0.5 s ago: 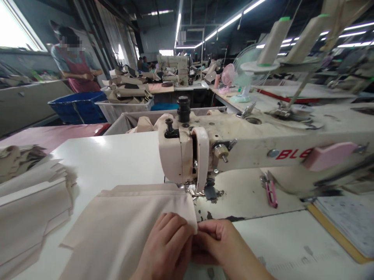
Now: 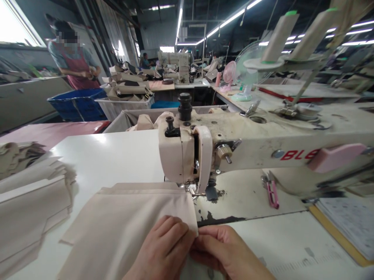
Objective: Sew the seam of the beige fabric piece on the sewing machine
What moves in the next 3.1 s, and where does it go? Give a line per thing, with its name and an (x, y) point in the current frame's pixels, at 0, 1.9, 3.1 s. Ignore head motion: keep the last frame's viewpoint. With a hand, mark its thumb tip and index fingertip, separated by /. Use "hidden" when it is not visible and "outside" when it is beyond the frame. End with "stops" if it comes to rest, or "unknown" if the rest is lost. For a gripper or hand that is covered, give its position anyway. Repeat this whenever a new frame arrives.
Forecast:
beige fabric piece: (131, 232) (141, 244) (151, 238)
left hand: (190, 243)/(196, 239) (180, 223)/(177, 213) (191, 225)/(198, 211)

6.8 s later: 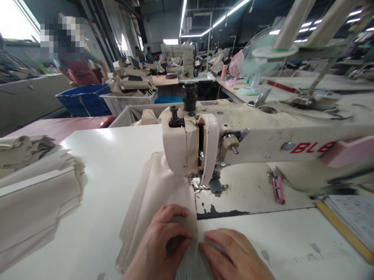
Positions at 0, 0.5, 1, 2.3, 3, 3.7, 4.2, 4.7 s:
beige fabric piece: (161, 214) (161, 215) (161, 216) (161, 214) (160, 179) (141, 215) (142, 210) (142, 206)
left hand: (184, 238)/(193, 243) (189, 245)/(195, 248) (194, 244)/(197, 243) (188, 253)/(196, 251) (179, 205)/(194, 201) (169, 209)/(175, 191) (180, 210)/(192, 203) (191, 196)/(194, 198)
right hand: (215, 254)/(202, 244) (216, 257)/(202, 244) (209, 253)/(191, 242) (211, 255)/(196, 242) (212, 212)/(190, 203) unknown

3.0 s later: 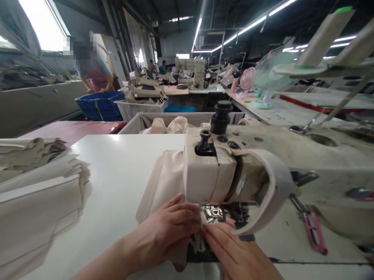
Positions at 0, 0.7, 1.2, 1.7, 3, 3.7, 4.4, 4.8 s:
beige fabric piece: (168, 199) (144, 244) (148, 243) (147, 236) (147, 241) (145, 238) (140, 239) (139, 232)
left hand: (190, 238)/(208, 235) (176, 239)/(185, 215) (192, 246)/(208, 239) (204, 225)/(208, 230) (210, 225)/(207, 226) (200, 219)/(198, 226) (192, 209)/(196, 214) (195, 205)/(198, 209)

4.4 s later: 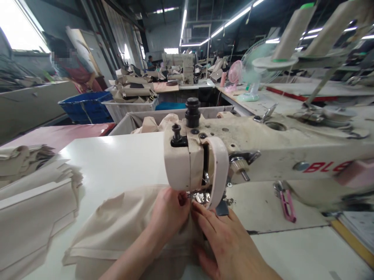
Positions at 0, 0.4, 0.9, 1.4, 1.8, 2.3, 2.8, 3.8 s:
beige fabric piece: (136, 231) (134, 225) (137, 223) (131, 232) (133, 221) (133, 206) (135, 208) (127, 211)
left hand: (184, 200)/(188, 204) (186, 196)/(189, 199) (189, 239)/(199, 227) (188, 224)/(197, 214) (194, 229)/(200, 218) (185, 209)/(189, 214) (186, 208)/(189, 218) unknown
right hand: (200, 246)/(190, 213) (204, 236)/(192, 211) (212, 238)/(198, 229) (218, 257)/(195, 236) (213, 242)/(192, 230) (213, 239)/(191, 210) (214, 237)/(196, 222) (215, 229)/(195, 207)

